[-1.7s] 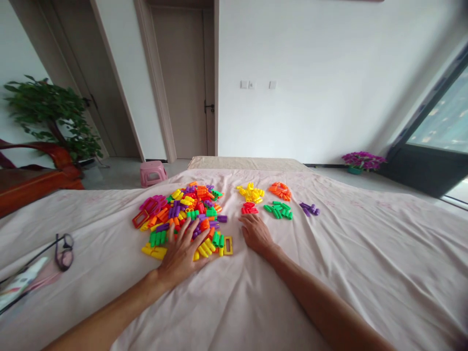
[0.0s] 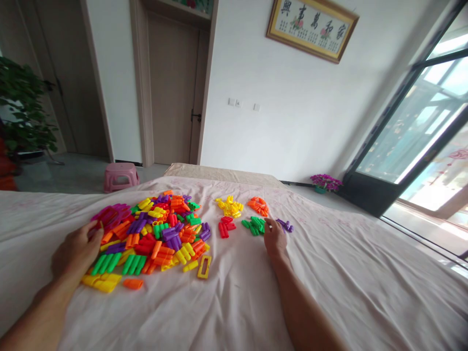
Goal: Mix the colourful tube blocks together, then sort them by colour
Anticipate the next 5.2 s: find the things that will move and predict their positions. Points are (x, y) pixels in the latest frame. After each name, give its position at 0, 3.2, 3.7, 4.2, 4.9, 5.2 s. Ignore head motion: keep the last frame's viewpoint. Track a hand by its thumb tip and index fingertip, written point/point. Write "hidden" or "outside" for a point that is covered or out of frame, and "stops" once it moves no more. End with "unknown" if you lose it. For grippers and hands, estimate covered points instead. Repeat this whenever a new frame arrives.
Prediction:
small yellow tube block: hidden hidden hidden (208, 243) (235, 209) hidden
right hand: (266, 223)/(264, 220) (272, 215)/(278, 208) (239, 217)/(235, 217) (210, 245)/(206, 243) (235, 209)/(235, 206) (218, 219)/(214, 217)

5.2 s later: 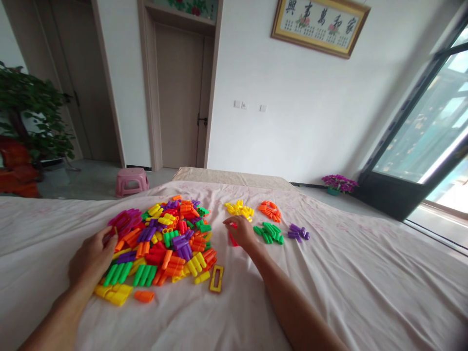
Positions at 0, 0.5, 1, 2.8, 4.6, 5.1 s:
small yellow tube block: hidden (211, 238) (243, 214) hidden hidden hidden
right hand: (229, 225)/(224, 224) (212, 238)/(213, 237) (239, 214)/(240, 207) (269, 216)/(265, 217) (238, 222)/(233, 221) (207, 239)/(194, 226)

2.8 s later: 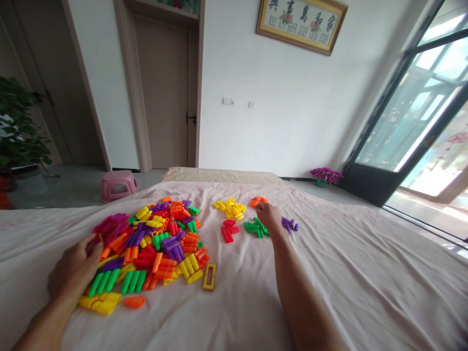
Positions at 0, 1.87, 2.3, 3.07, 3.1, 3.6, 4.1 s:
right hand: (259, 211)/(256, 212) (229, 219)/(224, 218) (198, 239)/(185, 227) (222, 218)/(221, 213) (227, 215)/(226, 210) (254, 208)/(252, 206) (195, 241)/(194, 237)

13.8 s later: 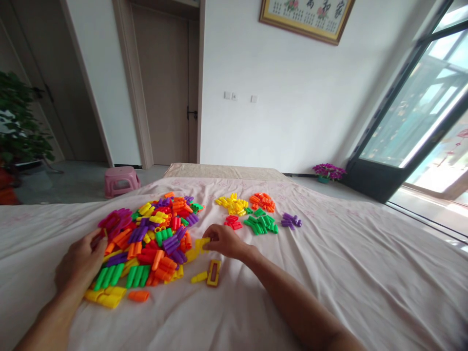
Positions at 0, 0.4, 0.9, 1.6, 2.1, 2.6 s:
yellow triple tube block: (196, 249) (231, 204) hidden hidden hidden hidden
yellow single tube block: (199, 278) (199, 278) (199, 278) (198, 253) (236, 207) hidden
right hand: (206, 250)/(205, 240) (230, 212)/(231, 209) (215, 232)/(212, 227) (203, 258)/(203, 251) (233, 211)/(234, 204) (206, 240)/(202, 236)

